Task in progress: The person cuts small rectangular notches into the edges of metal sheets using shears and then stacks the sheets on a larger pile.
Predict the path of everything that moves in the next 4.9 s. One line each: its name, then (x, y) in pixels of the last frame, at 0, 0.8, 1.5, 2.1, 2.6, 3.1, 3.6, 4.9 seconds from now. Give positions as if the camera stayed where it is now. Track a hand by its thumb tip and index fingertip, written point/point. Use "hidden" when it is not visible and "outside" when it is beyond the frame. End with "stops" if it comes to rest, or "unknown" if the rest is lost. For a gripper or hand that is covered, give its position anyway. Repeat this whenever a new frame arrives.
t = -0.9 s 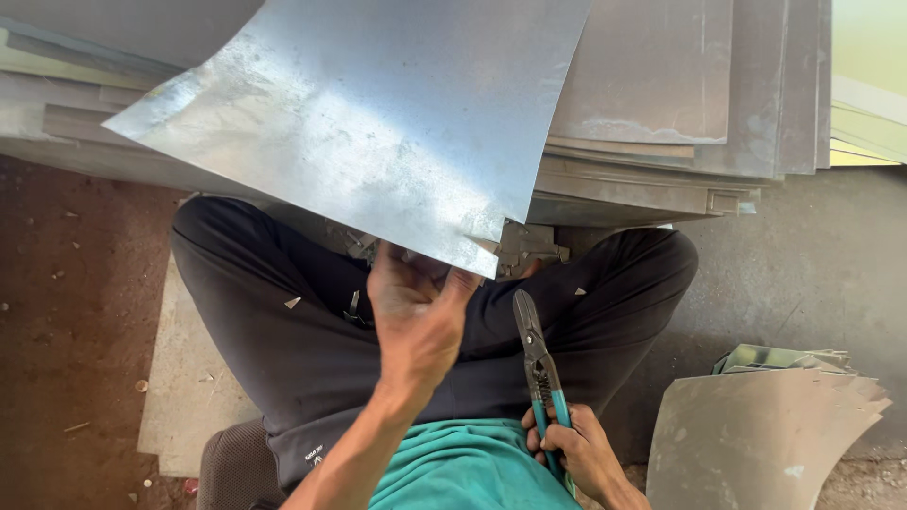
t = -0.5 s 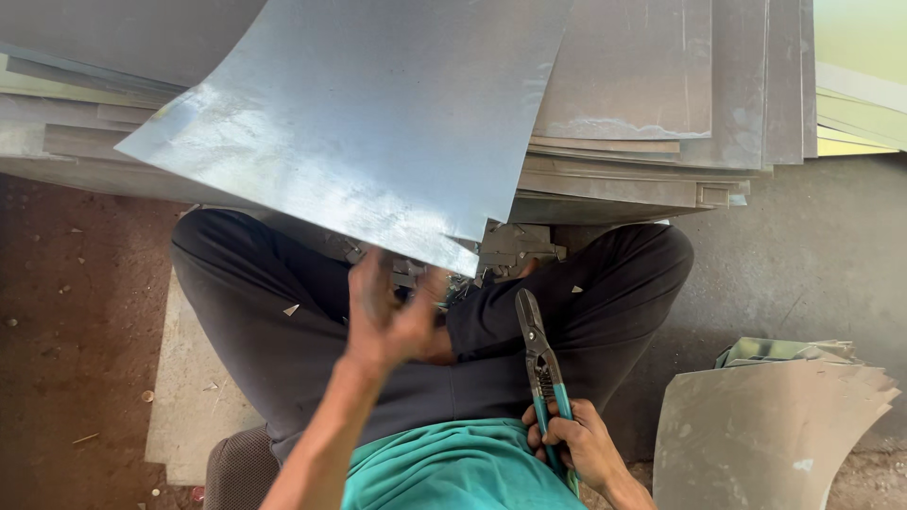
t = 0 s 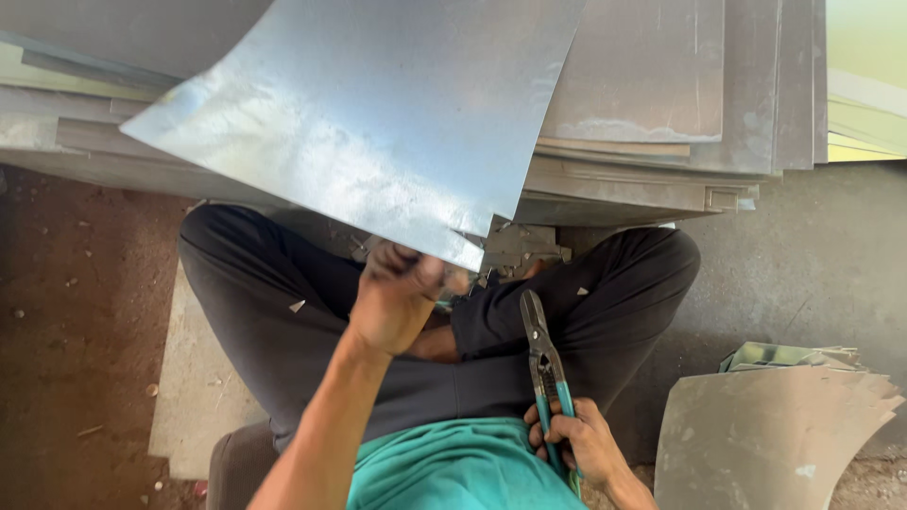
notched curved metal sheet: (397, 88) (486, 122) (496, 120) (490, 124) (421, 103) (436, 94) (443, 5) (686, 158)
teal-handled metal shears: (546, 373) (560, 380) (569, 392) (546, 381) (571, 410) (469, 359) (493, 402) (470, 413)
left hand: (441, 255)/(437, 249) (536, 289)/(535, 302) (550, 289)/(546, 284) (552, 286)/(547, 278) (314, 270)/(316, 260) (372, 295)/(347, 291) (347, 261)/(368, 249) (420, 233)/(412, 218)
right hand: (554, 430)/(531, 422) (560, 452)/(535, 396) (557, 452)/(544, 413) (546, 445)/(533, 403) (562, 481)/(539, 415) (507, 449)/(479, 400) (514, 434)/(519, 416) (761, 370)/(728, 324)

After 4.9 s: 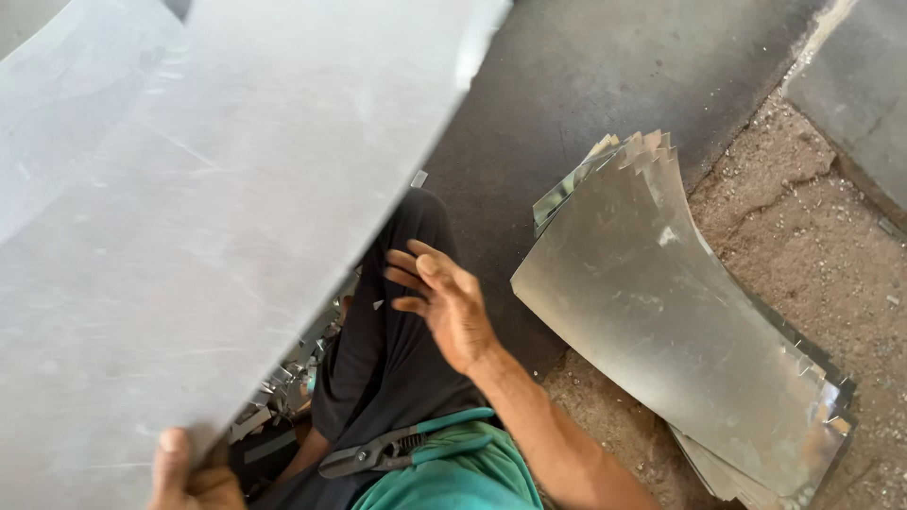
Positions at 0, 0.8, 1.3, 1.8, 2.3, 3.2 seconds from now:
notched curved metal sheet: (227, 213) (737, 329) (699, 322) (699, 322) (699, 322) hidden
teal-handled metal shears: (401, 446) (401, 446) (401, 446) (424, 446) (357, 487) outside
left hand: (171, 434)/(180, 418) (606, 312)/(556, 306) (593, 315)/(584, 304) (285, 427)/(292, 418) (276, 495)/(310, 503) outside
right hand: (434, 266)/(415, 247) (676, 383)/(668, 395) (596, 351)/(595, 349) (423, 479)/(412, 436) (333, 385)/(322, 360) outside

